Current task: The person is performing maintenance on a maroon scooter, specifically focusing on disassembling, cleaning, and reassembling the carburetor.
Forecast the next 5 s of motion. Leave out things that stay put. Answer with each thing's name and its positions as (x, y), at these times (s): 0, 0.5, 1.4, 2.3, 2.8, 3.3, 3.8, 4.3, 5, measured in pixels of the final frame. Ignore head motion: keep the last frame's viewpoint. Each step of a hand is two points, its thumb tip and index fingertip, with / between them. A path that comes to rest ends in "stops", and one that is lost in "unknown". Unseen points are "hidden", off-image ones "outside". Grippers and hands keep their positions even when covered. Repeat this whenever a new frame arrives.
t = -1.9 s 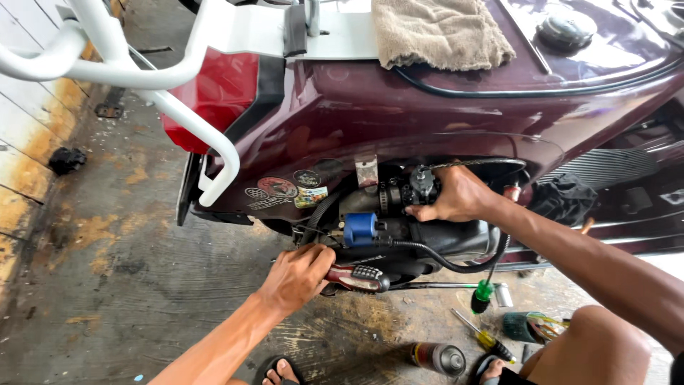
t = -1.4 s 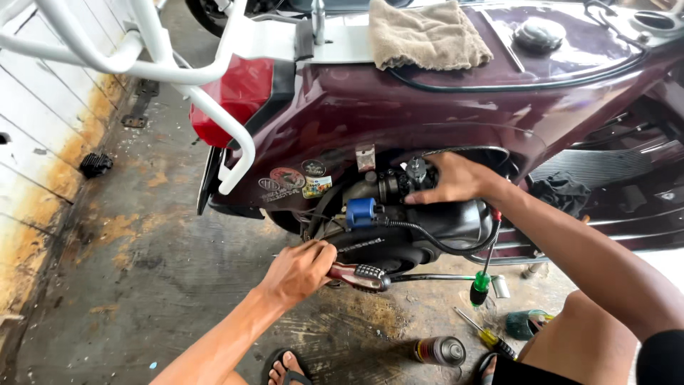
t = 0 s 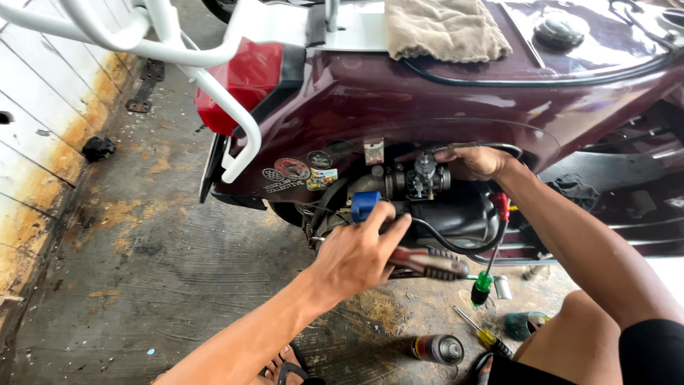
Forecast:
screwdriver with stars-and-stripes handle: (419, 261) (426, 230) (423, 231) (425, 227) (424, 227) (423, 235) stops
left hand: (394, 250)/(407, 225) (388, 237)/(396, 196) (390, 225)/(392, 214) (383, 222)/(392, 208) (389, 222)/(396, 199) (395, 219)/(403, 194) (390, 225)/(396, 191) (394, 225)/(396, 194) (388, 230)/(394, 200)
right hand: (443, 157)/(418, 154) (414, 161)/(405, 154) (411, 164)/(400, 159) (403, 165)/(391, 164) (400, 166)/(391, 163) (396, 166)/(391, 163) (412, 153)/(416, 164) (416, 200)/(422, 163) (406, 195)/(415, 173)

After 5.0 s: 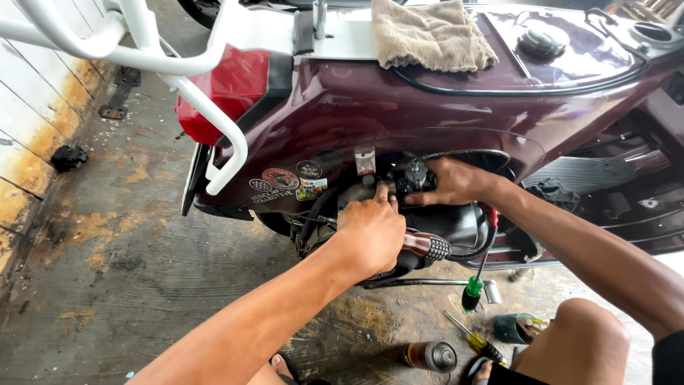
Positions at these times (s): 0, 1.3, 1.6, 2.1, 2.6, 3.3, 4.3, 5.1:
screwdriver with stars-and-stripes handle: (419, 244) (336, 294) (339, 297) (335, 284) (501, 110) (546, 115) (483, 171) (464, 175)
left hand: (382, 240)/(387, 209) (299, 289)/(318, 248) (316, 303)/(322, 253) (312, 306)/(332, 259) (497, 177)/(492, 157) (530, 180)/(540, 110) (396, 193)/(383, 159) (389, 186)/(385, 157)
right hand: (398, 204)/(407, 181) (408, 199)/(400, 170) (407, 200)/(400, 170) (411, 199)/(410, 161) (477, 223)/(472, 155) (485, 182)/(496, 127) (440, 185)/(438, 178) (427, 188)/(428, 185)

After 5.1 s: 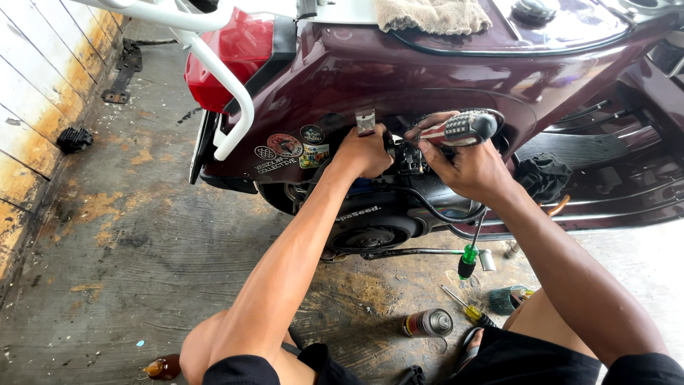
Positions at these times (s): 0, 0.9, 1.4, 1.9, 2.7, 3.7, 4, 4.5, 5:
screwdriver with stars-and-stripes handle: (454, 130) (419, 158) (422, 150) (406, 156) (394, 151) (391, 151) (391, 147) (398, 148) (392, 156)
left hand: (386, 153)/(382, 127) (388, 155)/(382, 130) (384, 148)/(387, 136) (384, 142)/(382, 131) (377, 157)/(378, 151) (374, 154)/(376, 154) (379, 155)/(379, 156) (379, 158)/(379, 160) (379, 159)/(381, 148)
right hand: (420, 144)/(421, 142) (390, 160)/(402, 137) (393, 155)/(438, 119) (389, 164)/(414, 138) (406, 162)/(380, 156) (402, 161)/(381, 156) (390, 182)/(387, 142) (404, 151)/(397, 148) (401, 162)/(392, 158)

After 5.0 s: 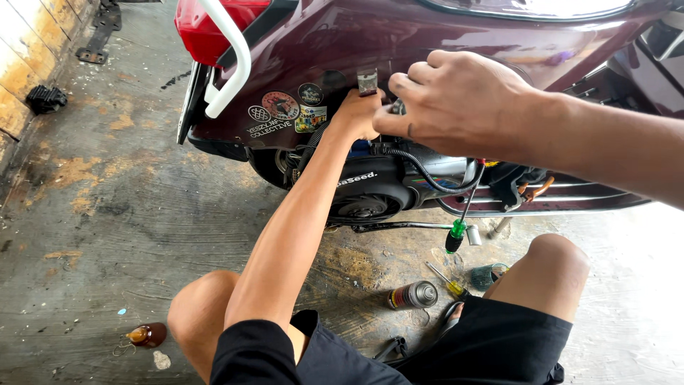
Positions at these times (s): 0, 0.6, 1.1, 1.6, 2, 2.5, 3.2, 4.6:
screwdriver with stars-and-stripes handle: (397, 108) (389, 102) (390, 104) (396, 101) (397, 103) (398, 115) (395, 96) (413, 110)
left hand: (375, 126)/(378, 115) (383, 113)/(391, 110) (374, 119)/(373, 122) (377, 123)/(378, 124) (374, 122)/(375, 122) (376, 118)/(375, 120) (375, 122)/(375, 122) (378, 113)/(380, 115)
right hand: (405, 115)/(396, 111) (394, 123)/(385, 104) (391, 132)/(391, 107) (399, 119)/(391, 102) (405, 122)/(398, 103) (429, 128)/(386, 120) (400, 122)/(390, 103) (419, 135)/(431, 125)

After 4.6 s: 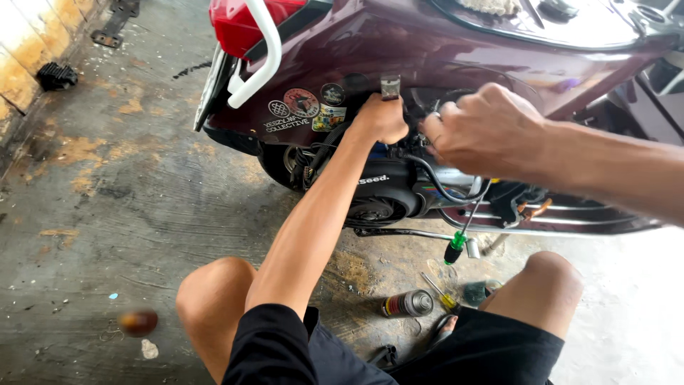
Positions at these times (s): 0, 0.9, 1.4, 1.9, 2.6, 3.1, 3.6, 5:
screwdriver with stars-and-stripes handle: (435, 121) (418, 122) (437, 128) (425, 121) (435, 123) (437, 108) (429, 98) (427, 100)
left hand: (394, 122)/(395, 124) (400, 119)/(391, 124) (394, 120)/(393, 127) (396, 115)/(396, 126) (386, 126)/(390, 129) (395, 127)/(387, 132) (386, 124)/(389, 125) (395, 123)/(410, 115)
right hand: (438, 145)/(450, 136) (411, 110)/(381, 103) (463, 113)/(438, 104) (423, 116)/(402, 124) (444, 120)/(431, 114) (445, 95)/(423, 97) (445, 80)/(429, 83) (428, 82)/(417, 114)

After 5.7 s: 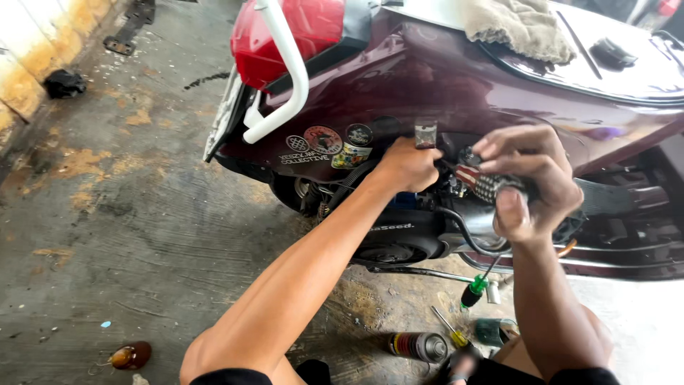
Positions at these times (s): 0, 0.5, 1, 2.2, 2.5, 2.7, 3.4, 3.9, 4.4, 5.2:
screwdriver with stars-and-stripes handle: (481, 183) (475, 198) (484, 194) (475, 194) (505, 206) (502, 188) (474, 185) (490, 194) (497, 184) (482, 192)
left hand: (428, 168)/(441, 155) (431, 170)/(442, 162) (432, 168)/(432, 166) (426, 173)/(429, 168) (429, 174)/(433, 172) (434, 171)/(429, 178) (436, 169)/(432, 169) (430, 172)/(429, 177) (430, 170)/(426, 177) (426, 168)/(427, 171)
right hand: (514, 186)/(491, 167) (493, 193)/(467, 203) (532, 197)/(494, 188) (504, 199)/(479, 213) (538, 210)/(507, 208) (521, 193)/(492, 189) (486, 181)/(464, 199) (526, 178)/(497, 191) (502, 186)/(478, 191) (513, 184)/(484, 193)

